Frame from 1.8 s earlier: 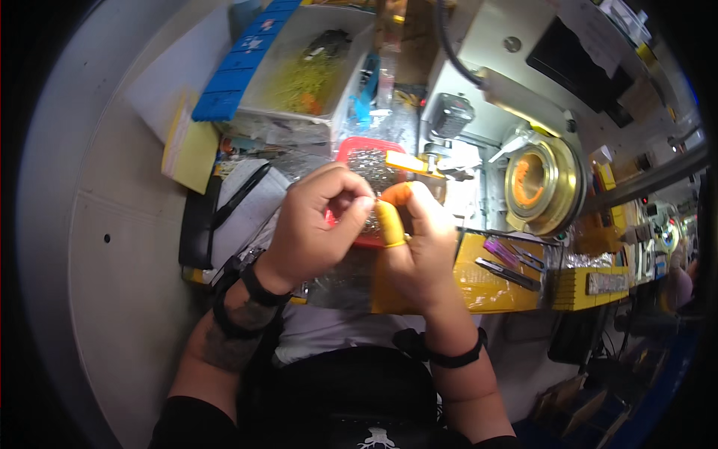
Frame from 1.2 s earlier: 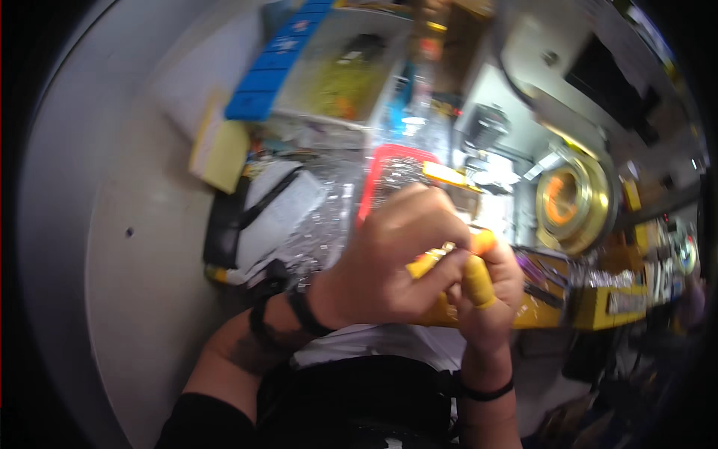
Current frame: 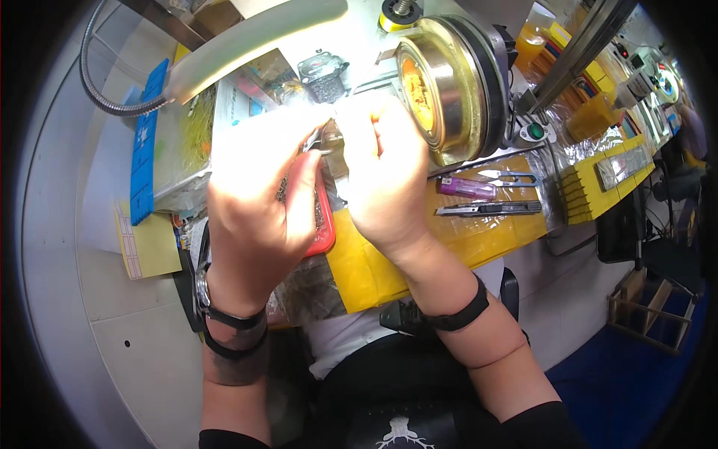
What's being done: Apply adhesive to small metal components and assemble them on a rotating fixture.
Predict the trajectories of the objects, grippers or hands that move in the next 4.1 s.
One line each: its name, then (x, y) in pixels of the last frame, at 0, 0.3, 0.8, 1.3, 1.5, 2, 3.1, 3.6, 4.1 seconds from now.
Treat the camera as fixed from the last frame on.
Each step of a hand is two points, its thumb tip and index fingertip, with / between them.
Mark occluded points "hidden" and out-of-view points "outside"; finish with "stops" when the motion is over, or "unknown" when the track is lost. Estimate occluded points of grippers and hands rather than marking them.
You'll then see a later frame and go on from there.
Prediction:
left hand: (297, 150)/(312, 121) (304, 167)/(317, 123) (298, 173)/(314, 120) (316, 162)/(304, 104) (289, 117)/(309, 78) (329, 122)/(339, 100) (283, 268)/(263, 218) (415, 329)/(398, 326) (393, 298)/(381, 307)
right hand: (351, 115)/(343, 116) (352, 115)/(342, 117) (342, 116)/(347, 119) (348, 112)/(349, 116) (348, 160)/(352, 159) (286, 284)/(291, 275) (641, 267)/(648, 261) (475, 377)/(474, 365) (603, 272)/(607, 272)

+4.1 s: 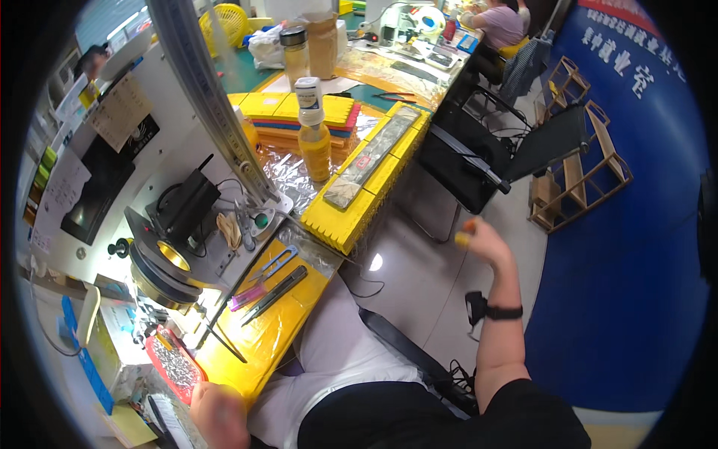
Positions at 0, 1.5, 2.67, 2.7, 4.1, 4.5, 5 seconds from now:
left hand: (235, 392)/(235, 400) (256, 383)/(255, 384) (272, 367)/(271, 368) (272, 368)/(271, 368) (207, 363)/(198, 362) (175, 382)/(171, 384) (170, 352)/(147, 337)
right hand: (458, 235)/(467, 228) (433, 124)/(432, 118) (437, 135)/(430, 120) (437, 135)/(431, 120) (222, 334)/(224, 329) (210, 239)/(212, 241) (190, 272)/(195, 263)

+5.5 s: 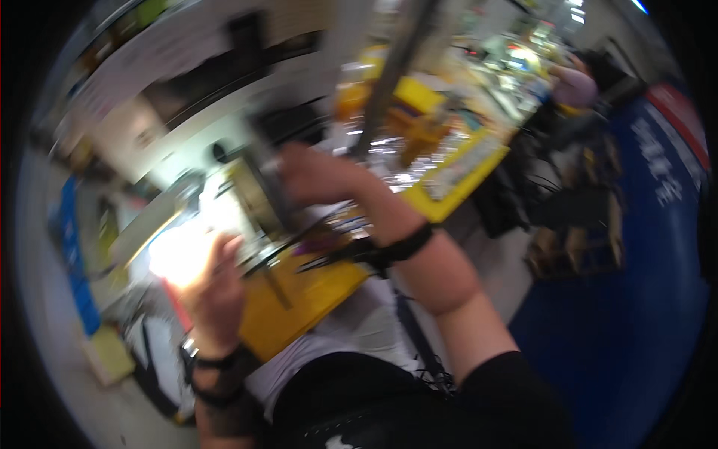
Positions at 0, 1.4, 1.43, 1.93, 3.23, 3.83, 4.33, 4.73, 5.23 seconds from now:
left hand: (226, 245)/(229, 241) (180, 258)/(180, 254) (178, 260)/(177, 257) (172, 262)/(173, 267) (180, 266)/(186, 274) (159, 315)/(153, 305) outside outside/(387, 441) (341, 365)/(338, 361)
right hand: (287, 194)/(283, 191) (310, 189)/(304, 179) (308, 187)/(302, 175) (312, 180)/(311, 168) (391, 128)/(392, 129) (477, 262)/(473, 267) (517, 192)/(520, 183) (462, 93)/(466, 84) (410, 40)/(426, 14)

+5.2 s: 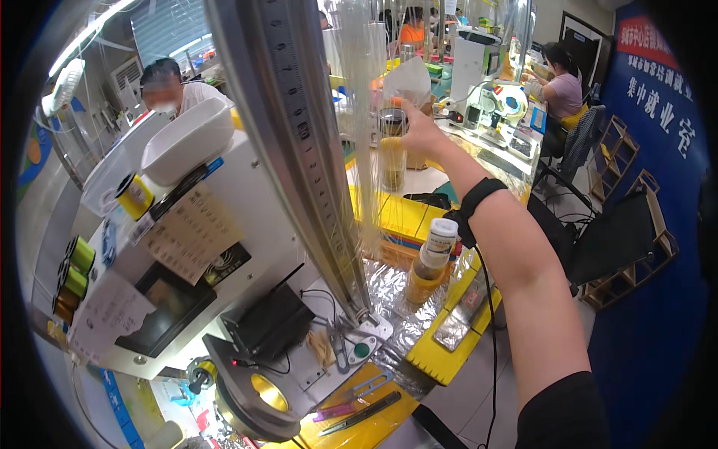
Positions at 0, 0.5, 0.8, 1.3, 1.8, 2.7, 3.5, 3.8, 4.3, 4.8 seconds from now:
clear glass tea bottle: (392, 161) (412, 135) (524, 136) hidden outside outside hidden hidden hidden hidden
black bottle lid: (392, 120) (423, 94) (554, 60) hidden outside (448, 433) (475, 271) (479, 267) (472, 265) (471, 267)
right hand: (387, 143)/(394, 103) (413, 115)/(422, 81) (519, 97)/(531, 39) outside outside (450, 408)/(444, 318) (460, 251)/(470, 234) (458, 248)/(470, 232) (451, 249)/(466, 233) (452, 247)/(465, 233)

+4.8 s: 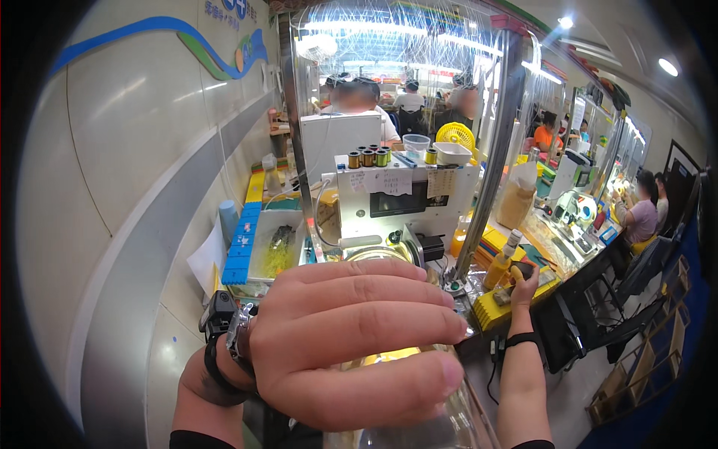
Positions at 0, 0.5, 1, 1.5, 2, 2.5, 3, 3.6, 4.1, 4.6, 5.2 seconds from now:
clear glass tea bottle: (398, 376) (384, 377) (379, 381) (390, 392) (369, 327) (382, 355) (387, 365) (395, 358) (394, 358) (412, 344) (563, 264)
black bottle lid: (522, 271) (521, 272) (521, 272) (523, 273) (456, 309) (411, 337) (416, 345) (421, 329) (411, 331) (437, 314) (592, 217)
left hand: (450, 402)/(442, 364) (434, 401)/(443, 369) (433, 398)/(440, 375) (406, 380)/(411, 322) (385, 358)/(375, 308) (397, 377)/(394, 333) (399, 388)/(399, 346) (406, 383)/(406, 341) (403, 382)/(401, 341) (424, 374)/(426, 323) (364, 351)/(361, 331)
right hand: (515, 266)/(524, 262) (513, 268)/(524, 265) (513, 268)/(524, 264) (519, 268)/(530, 263) (452, 327)/(450, 278) (426, 354)/(411, 317) (418, 364)/(408, 327) (437, 347)/(409, 326) (405, 340)/(432, 322) (438, 347)/(413, 302) (579, 231)/(580, 198)

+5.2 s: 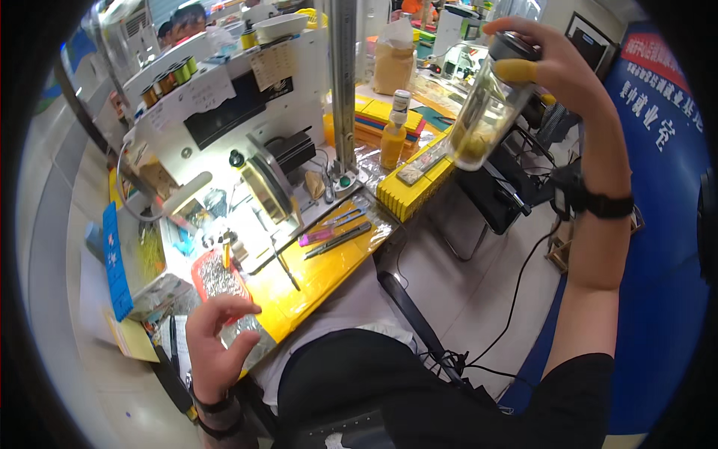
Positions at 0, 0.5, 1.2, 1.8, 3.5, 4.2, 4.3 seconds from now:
clear glass tea bottle: (485, 118) (420, 78) hidden hidden hidden hidden hidden
black bottle lid: (514, 52) (432, 49) hidden hidden hidden hidden hidden
left hand: (261, 333)/(246, 305) (249, 350)/(251, 341) (255, 336)/(256, 325) (134, 373)/(186, 345) (98, 415)/(135, 429) (101, 420)/(160, 434) (99, 419)/(163, 435)
right hand: (499, 71)/(487, 31) (421, 59)/(431, 42) (395, 77)/(402, 54) (446, 110)/(448, 106) (431, 145)/(439, 140) stops

